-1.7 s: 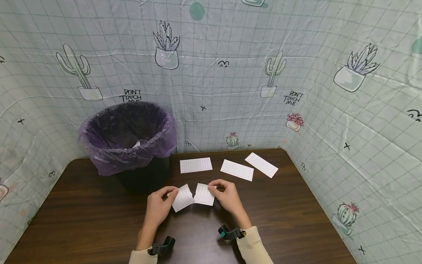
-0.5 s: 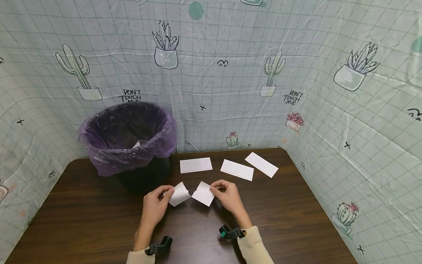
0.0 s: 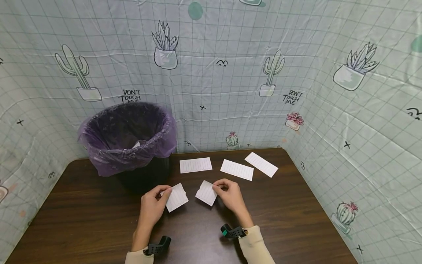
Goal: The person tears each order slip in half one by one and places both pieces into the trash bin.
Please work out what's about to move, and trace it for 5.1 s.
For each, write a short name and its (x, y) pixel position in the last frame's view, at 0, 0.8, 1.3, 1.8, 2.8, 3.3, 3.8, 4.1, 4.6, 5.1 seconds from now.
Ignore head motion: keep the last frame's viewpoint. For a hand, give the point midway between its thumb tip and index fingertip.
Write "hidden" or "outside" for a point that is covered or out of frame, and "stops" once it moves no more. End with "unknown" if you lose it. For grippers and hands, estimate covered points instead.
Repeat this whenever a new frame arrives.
white paper order slip: (176, 198) (177, 199) (171, 198) (163, 188) (135, 146) (119, 132) (111, 129) (107, 126) (106, 125) (109, 127)
torn half of white order slip: (206, 193) (202, 190) (197, 186) (193, 177) (175, 135) (154, 121) (145, 116) (143, 117) stops
left hand: (174, 188) (176, 187) (173, 186) (164, 178) (135, 138) (118, 123) (110, 119) (108, 116) (106, 113) (109, 115)
right hand: (215, 185) (211, 184) (205, 178) (201, 169) (185, 128) (165, 113) (153, 108) (150, 109) stops

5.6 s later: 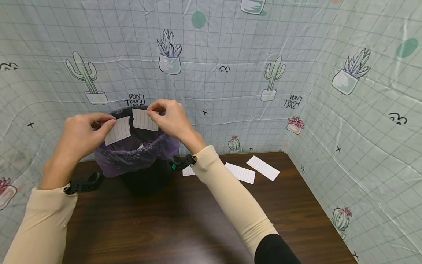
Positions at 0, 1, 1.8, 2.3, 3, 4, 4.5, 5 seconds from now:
torn half of white order slip: (145, 120) (142, 119) (140, 144) hidden hidden hidden hidden hidden
left hand: (118, 121) (119, 125) (127, 132) (137, 141) (152, 166) (169, 177) (177, 181) (181, 183)
right hand: (151, 112) (147, 111) (146, 114) (166, 113) (198, 132) (206, 156) (206, 164) (206, 163)

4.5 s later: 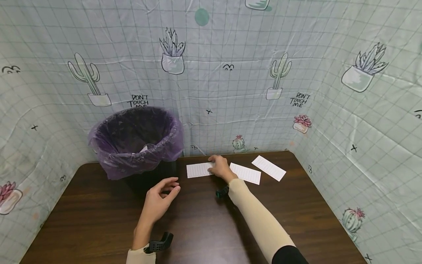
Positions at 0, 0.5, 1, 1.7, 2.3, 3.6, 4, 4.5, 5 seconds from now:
white paper order slip: (202, 170) (202, 173) (203, 177) (202, 189) (203, 202) (203, 206) stops
left hand: (181, 182) (185, 185) (189, 188) (191, 188) (196, 190) (200, 197) (201, 199) stops
right hand: (210, 165) (211, 163) (212, 172) (212, 184) (211, 194) (208, 199) stops

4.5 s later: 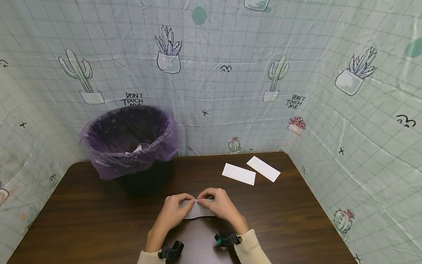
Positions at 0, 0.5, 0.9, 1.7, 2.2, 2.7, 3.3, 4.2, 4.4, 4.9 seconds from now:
white paper order slip: (197, 210) (197, 210) (196, 211) (195, 212) (194, 206) (195, 203) (196, 200) (195, 203) stops
left hand: (198, 199) (198, 200) (197, 199) (196, 200) (189, 195) (190, 194) (187, 192) (182, 191) (183, 195) (182, 196)
right hand: (199, 199) (200, 199) (198, 200) (198, 201) (203, 193) (205, 191) (207, 190) (209, 190) stops

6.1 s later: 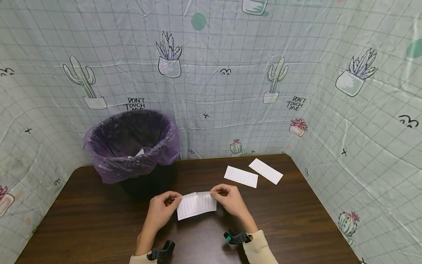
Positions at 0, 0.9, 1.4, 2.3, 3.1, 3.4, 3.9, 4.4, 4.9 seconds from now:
white paper order slip: (196, 204) (193, 200) (187, 200) (182, 199) (185, 200) (184, 201) (174, 196) (159, 181) (138, 163)
torn half of white order slip: hidden hidden (207, 192) (213, 191) (215, 190) (213, 189) (202, 181) (193, 163) (175, 146)
left hand: (183, 196) (180, 194) (179, 195) (174, 195) (177, 193) (177, 192) (166, 187) (147, 173) (126, 157)
right hand: (213, 192) (214, 189) (216, 187) (221, 184) (223, 183) (221, 181) (214, 174) (205, 159) (191, 143)

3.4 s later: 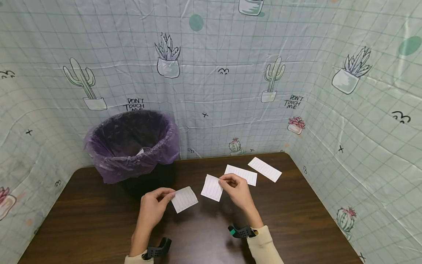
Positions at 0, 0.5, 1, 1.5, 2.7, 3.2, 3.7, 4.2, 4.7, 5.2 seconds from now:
white paper order slip: (184, 199) (175, 194) (159, 179) (139, 162) (112, 135) (114, 138) (113, 138) (116, 138) stops
torn half of white order slip: (212, 188) (202, 179) (192, 162) (174, 145) (148, 116) (144, 123) (144, 130) (143, 133) (144, 138) hidden
left hand: (177, 191) (167, 186) (148, 172) (127, 156) (98, 133) (102, 134) (103, 134) (106, 134) (106, 132) (106, 130)
right hand: (221, 179) (213, 173) (205, 158) (190, 142) (164, 116) (158, 119) (156, 125) (155, 128) (155, 130) (184, 125)

